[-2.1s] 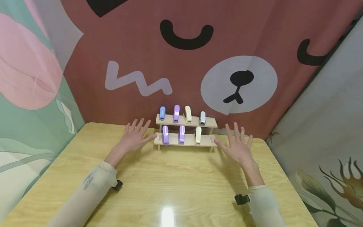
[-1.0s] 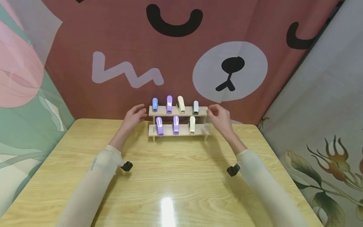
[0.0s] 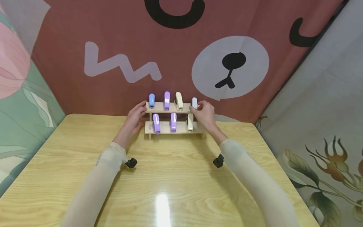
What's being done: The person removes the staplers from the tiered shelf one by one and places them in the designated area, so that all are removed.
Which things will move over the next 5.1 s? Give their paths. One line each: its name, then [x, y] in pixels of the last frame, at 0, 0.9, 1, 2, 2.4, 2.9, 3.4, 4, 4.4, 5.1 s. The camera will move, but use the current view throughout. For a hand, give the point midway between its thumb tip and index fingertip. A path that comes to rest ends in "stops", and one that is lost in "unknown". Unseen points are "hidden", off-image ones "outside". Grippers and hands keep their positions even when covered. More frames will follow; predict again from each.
small pale gray stapler: [195, 103] [194, 103] [194, 103] [198, 102] [203, 103] [213, 105] [223, 109] [236, 117] [241, 120] [242, 122]
right hand: [195, 106] [195, 106] [196, 106] [199, 105] [204, 105] [214, 107] [224, 111] [238, 119] [243, 123] [245, 125]

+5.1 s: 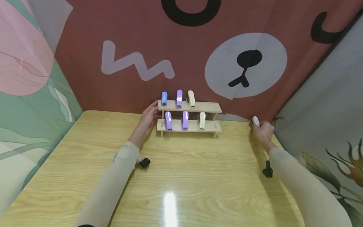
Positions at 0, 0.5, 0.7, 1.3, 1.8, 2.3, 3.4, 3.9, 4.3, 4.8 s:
right hand: [259, 126] [259, 126] [259, 127] [258, 127] [258, 128] [258, 122] [226, 107] [212, 105] [201, 104] [194, 106]

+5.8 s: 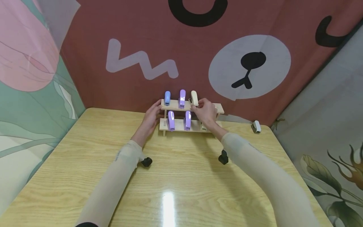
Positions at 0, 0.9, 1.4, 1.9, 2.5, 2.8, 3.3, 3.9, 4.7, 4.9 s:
cream stapler: [194, 98] [195, 98] [200, 98] [208, 99] [225, 101] [232, 102] [242, 106] [249, 117] [247, 121] [247, 122]
right hand: [196, 105] [198, 105] [203, 103] [212, 104] [229, 106] [235, 107] [246, 111] [252, 121] [251, 126] [250, 127]

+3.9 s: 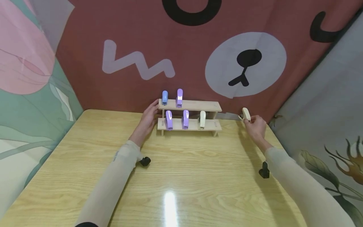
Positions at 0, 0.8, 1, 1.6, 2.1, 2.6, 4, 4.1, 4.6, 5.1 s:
cream stapler: [246, 115] [245, 119] [244, 120] [245, 122] stops
right hand: [250, 119] [249, 124] [248, 125] [248, 129] [248, 129] [248, 129] [221, 109] [219, 108] [205, 106] [191, 104]

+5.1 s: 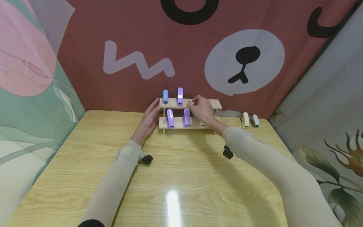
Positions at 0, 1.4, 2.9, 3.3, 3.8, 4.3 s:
purple stapler: [180, 96] [180, 95] [187, 93] [195, 93] [211, 94] [228, 96]
right hand: [192, 102] [181, 101] [189, 98] [198, 98] [213, 99] [231, 100]

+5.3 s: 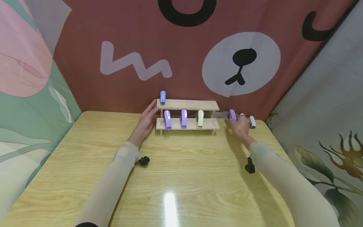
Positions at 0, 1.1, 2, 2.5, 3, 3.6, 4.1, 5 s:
right hand: [235, 121] [233, 126] [239, 120] [231, 110] [214, 105] [191, 100] [173, 98] [164, 98]

